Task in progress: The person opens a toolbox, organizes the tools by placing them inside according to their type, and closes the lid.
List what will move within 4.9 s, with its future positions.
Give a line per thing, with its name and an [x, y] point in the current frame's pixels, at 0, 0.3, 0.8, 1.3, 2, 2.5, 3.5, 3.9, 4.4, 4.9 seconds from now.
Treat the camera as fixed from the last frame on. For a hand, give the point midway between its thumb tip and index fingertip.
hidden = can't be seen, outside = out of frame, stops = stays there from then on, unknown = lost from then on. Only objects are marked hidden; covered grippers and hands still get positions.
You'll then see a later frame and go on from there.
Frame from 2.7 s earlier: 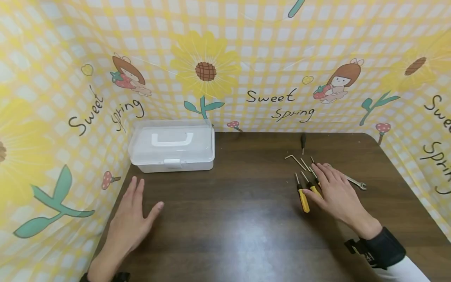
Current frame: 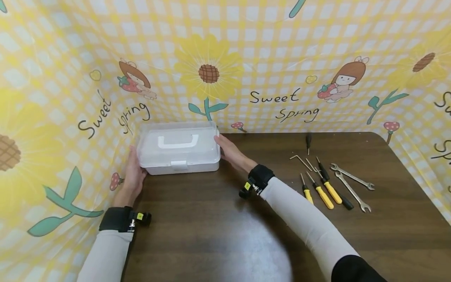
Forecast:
white plastic toolbox with clear lid: [179, 149] [182, 152] [191, 160] [204, 170] [223, 182] [232, 187] stops
left hand: [131, 143] [134, 147] [141, 159] [153, 173] [171, 183] [180, 188] [201, 169] [216, 180] unknown
right hand: [210, 135] [211, 136] [222, 145] [237, 155] [256, 168] [267, 174] [259, 216] [244, 217] [238, 217] [232, 215]

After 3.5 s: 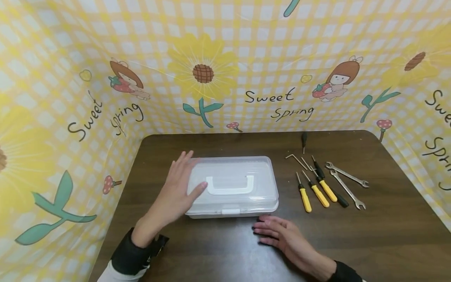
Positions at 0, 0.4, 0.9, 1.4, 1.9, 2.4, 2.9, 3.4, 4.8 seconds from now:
left hand: [197, 171] [212, 182] unknown
right hand: [256, 216] [240, 217] [235, 218] [228, 216] [225, 213] [228, 211] [226, 209] [226, 209] [225, 214]

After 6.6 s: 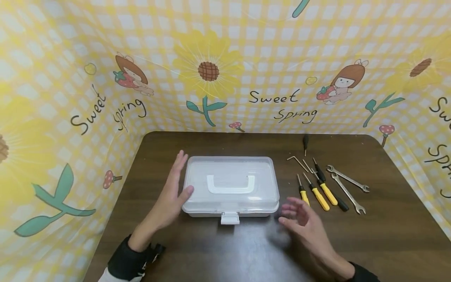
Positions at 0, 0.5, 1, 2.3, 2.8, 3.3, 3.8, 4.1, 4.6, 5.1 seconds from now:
white plastic toolbox with clear lid: [230, 186] [230, 186] [231, 187] [231, 187] [230, 186] [230, 184] [231, 183] [230, 182] [230, 180] [230, 177]
left hand: [185, 168] [164, 173] [173, 177] [177, 177] stops
right hand: [274, 207] [275, 191] [260, 191] [255, 193] [256, 187] [257, 175] [258, 161] [258, 152] [259, 139] [257, 124]

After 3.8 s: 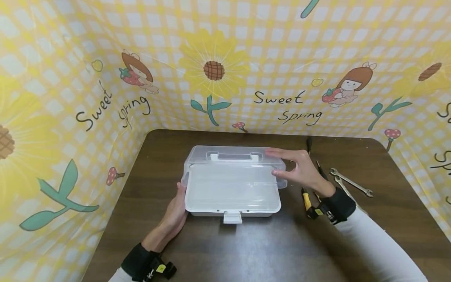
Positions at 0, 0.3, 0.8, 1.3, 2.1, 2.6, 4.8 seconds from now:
right hand: [261, 162] [261, 153] [263, 140] [261, 124] [260, 115] [258, 118] unknown

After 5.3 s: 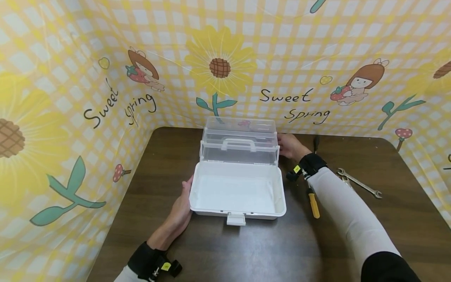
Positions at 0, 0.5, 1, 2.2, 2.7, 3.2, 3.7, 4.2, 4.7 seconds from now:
small yellow-handled screwdriver: [312, 199] [312, 199] [312, 199] [312, 199] [312, 199] [312, 199] [311, 198] [311, 198] [315, 190]
right hand: [265, 135] [266, 134] [267, 137] [299, 175] [303, 198] [301, 204] [302, 204] [305, 204] [307, 193]

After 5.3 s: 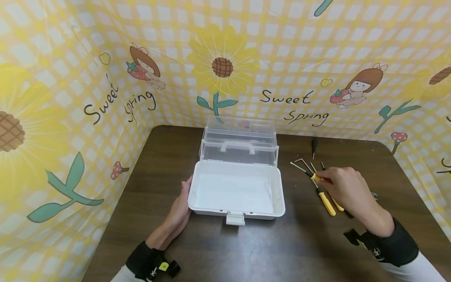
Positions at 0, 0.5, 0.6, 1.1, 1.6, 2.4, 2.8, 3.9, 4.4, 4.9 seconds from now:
small yellow-handled screwdriver: [315, 178] [293, 164] [287, 162] [267, 157] [251, 160] stops
right hand: [307, 179] [285, 167] [280, 164] [260, 158] [245, 161] [242, 162] [245, 161] [299, 171] [315, 187] [314, 194]

